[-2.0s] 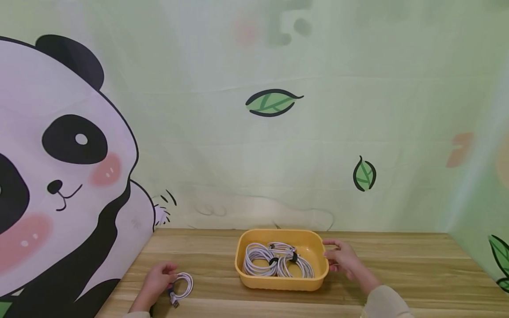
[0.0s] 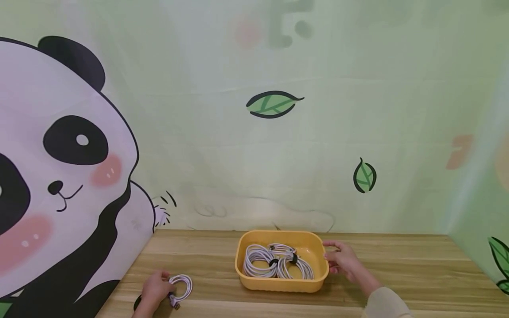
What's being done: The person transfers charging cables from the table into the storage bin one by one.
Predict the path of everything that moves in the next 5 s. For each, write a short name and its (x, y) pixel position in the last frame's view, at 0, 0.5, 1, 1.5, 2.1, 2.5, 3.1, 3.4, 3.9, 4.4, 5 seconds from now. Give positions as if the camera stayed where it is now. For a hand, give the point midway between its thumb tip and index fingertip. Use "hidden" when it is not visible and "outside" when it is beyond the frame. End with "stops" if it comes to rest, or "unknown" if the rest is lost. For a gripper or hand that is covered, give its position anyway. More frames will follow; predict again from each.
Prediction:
small coiled white cable with blue tie: (181, 290) (181, 289) (180, 284) (181, 281) (185, 276) (187, 274) (192, 269) (195, 266) (200, 263) (207, 261) (218, 257)
left hand: (176, 273) (177, 274) (176, 272) (176, 269) (180, 265) (182, 262) (187, 258) (190, 255) (195, 252) (201, 249) (212, 245)

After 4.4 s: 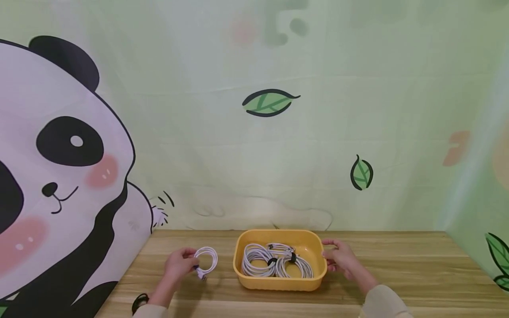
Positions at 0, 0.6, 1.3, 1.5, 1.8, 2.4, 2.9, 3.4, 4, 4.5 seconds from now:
small coiled white cable with blue tie: (205, 261) (217, 257) (229, 255) (234, 255) (241, 256) (253, 258) (264, 261) (273, 261) (283, 263) (290, 264)
left hand: (199, 249) (210, 245) (223, 243) (227, 243) (233, 243) (244, 245) (255, 246) (263, 247) (272, 249) (278, 248)

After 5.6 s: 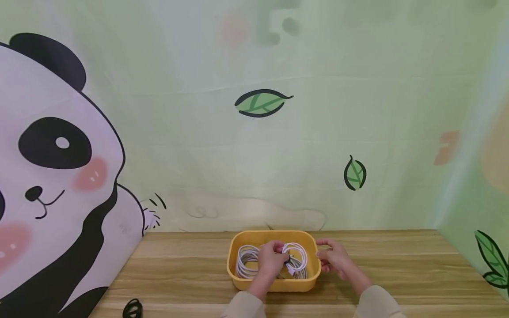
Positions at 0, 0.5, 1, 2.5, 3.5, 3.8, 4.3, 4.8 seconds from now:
small coiled white cable with blue tie: (294, 258) (298, 259) (302, 263) (304, 266) stops
left hand: (281, 244) (285, 246) (288, 247) (290, 252) stops

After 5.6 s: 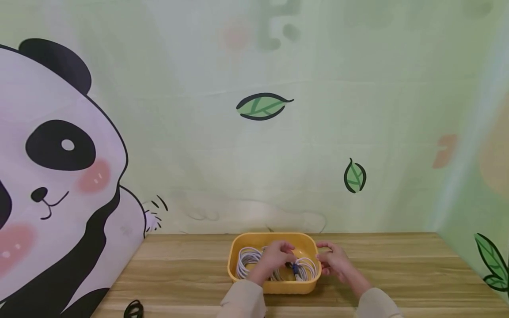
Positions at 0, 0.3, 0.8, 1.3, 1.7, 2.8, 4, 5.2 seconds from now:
left hand: (289, 247) (286, 245) (287, 247) (280, 246) (272, 244) (253, 247) (227, 251) (192, 259)

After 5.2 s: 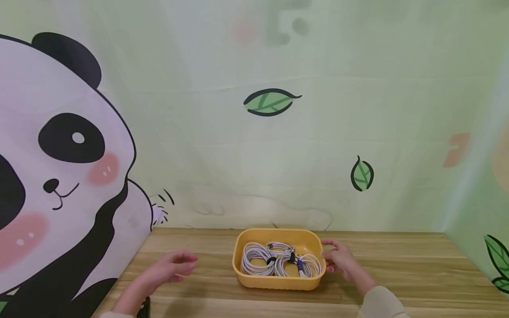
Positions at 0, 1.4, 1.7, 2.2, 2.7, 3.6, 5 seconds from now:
left hand: (198, 253) (170, 267) (162, 271) (156, 273) (151, 278) (147, 287) unknown

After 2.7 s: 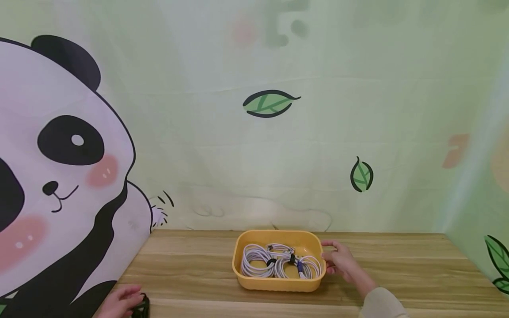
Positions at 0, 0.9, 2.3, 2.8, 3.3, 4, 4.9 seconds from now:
bundled black cable: (142, 307) (142, 307) hidden hidden (149, 303) (159, 297) (175, 287)

